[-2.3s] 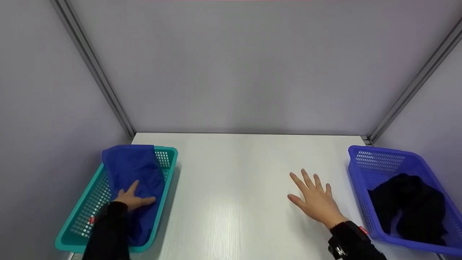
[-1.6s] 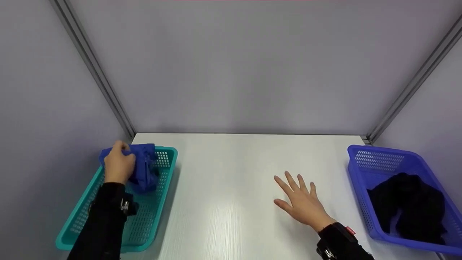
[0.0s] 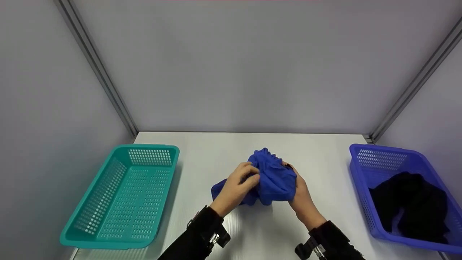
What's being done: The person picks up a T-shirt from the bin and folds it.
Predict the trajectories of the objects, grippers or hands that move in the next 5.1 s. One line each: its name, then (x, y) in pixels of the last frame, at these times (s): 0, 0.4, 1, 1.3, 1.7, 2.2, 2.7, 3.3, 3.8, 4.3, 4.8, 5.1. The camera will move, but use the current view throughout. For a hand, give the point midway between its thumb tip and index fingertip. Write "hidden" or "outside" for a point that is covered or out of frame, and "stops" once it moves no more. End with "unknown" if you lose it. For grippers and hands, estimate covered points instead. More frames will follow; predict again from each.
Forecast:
blue T-shirt: (266, 181) (265, 193) (264, 194) (265, 194) (265, 206) (264, 199) (271, 199) (252, 203) (258, 218) (259, 207) (258, 196) (261, 193)
left hand: (257, 175) (254, 179) (240, 182) (234, 185) (259, 196) (245, 174) (255, 181) (256, 187) (258, 188) (236, 170) (217, 158) (212, 158)
right hand: (278, 167) (273, 177) (283, 173) (297, 172) (278, 177) (283, 168) (288, 166) (267, 185) (264, 208) (277, 202) (293, 180) (318, 168)

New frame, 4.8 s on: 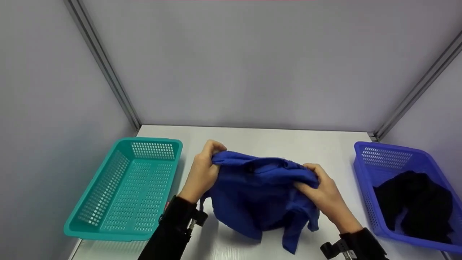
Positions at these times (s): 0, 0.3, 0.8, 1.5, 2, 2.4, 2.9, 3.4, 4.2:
blue T-shirt: (261, 192) (265, 189) (269, 197) (268, 192) (269, 172) (265, 176) (266, 178) (263, 172) (264, 180)
left hand: (221, 153) (216, 153) (211, 165) (217, 158) (230, 134) (238, 198) (235, 207) (203, 187) (229, 208)
right hand: (297, 176) (323, 165) (324, 181) (332, 174) (327, 155) (283, 208) (276, 224) (290, 206) (286, 219)

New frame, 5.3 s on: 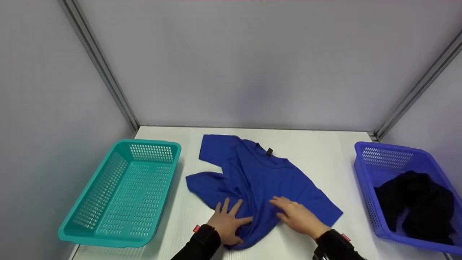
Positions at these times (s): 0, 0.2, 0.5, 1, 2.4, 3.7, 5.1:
blue T-shirt: (260, 189) (263, 200) (264, 194) (262, 190) (267, 181) (259, 177) (258, 175)
left hand: (249, 232) (250, 248) (246, 229) unknown
right hand: (271, 212) (276, 218) (281, 212) (286, 195) (296, 205) (301, 236) (340, 198)

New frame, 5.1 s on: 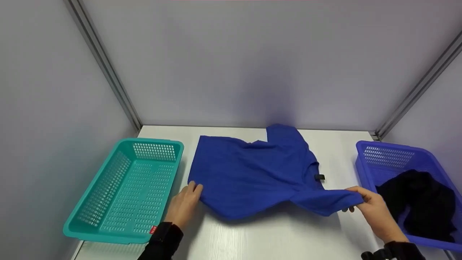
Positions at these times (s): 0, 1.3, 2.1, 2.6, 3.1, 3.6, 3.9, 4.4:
blue T-shirt: (260, 173) (264, 173) (264, 172) (260, 172) (260, 176) (265, 202) stops
left hand: (193, 193) (190, 181) (191, 172) (202, 178) (209, 196) (208, 197) (206, 197) (198, 195)
right hand: (342, 196) (345, 172) (336, 157) (315, 180) (315, 204) (319, 216) (314, 207) (319, 192)

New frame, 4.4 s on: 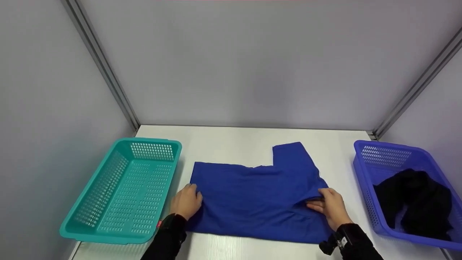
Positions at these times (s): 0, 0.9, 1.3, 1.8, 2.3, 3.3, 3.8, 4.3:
blue T-shirt: (263, 201) (263, 200) (263, 200) (261, 201) (262, 208) (262, 214) (262, 217) (263, 218)
left hand: (196, 195) (209, 201) (210, 201) (210, 194) (209, 200) (208, 199) (209, 198) (202, 196)
right hand: (317, 191) (293, 199) (302, 198) (303, 193) (305, 200) (301, 195) (307, 193) (307, 195)

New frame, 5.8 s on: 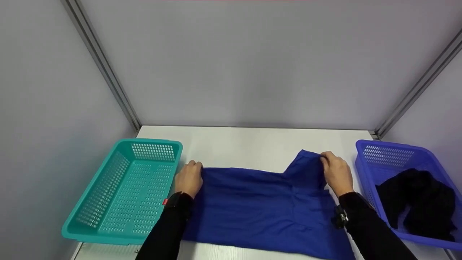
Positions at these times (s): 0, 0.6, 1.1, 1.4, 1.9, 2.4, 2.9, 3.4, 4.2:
left hand: (198, 171) (197, 161) (194, 176) (193, 182) (193, 189) (197, 196) (211, 200) (216, 207) (250, 220)
right hand: (321, 157) (324, 143) (317, 171) (316, 197) (322, 220) (313, 226) (303, 218) (294, 217) (276, 209)

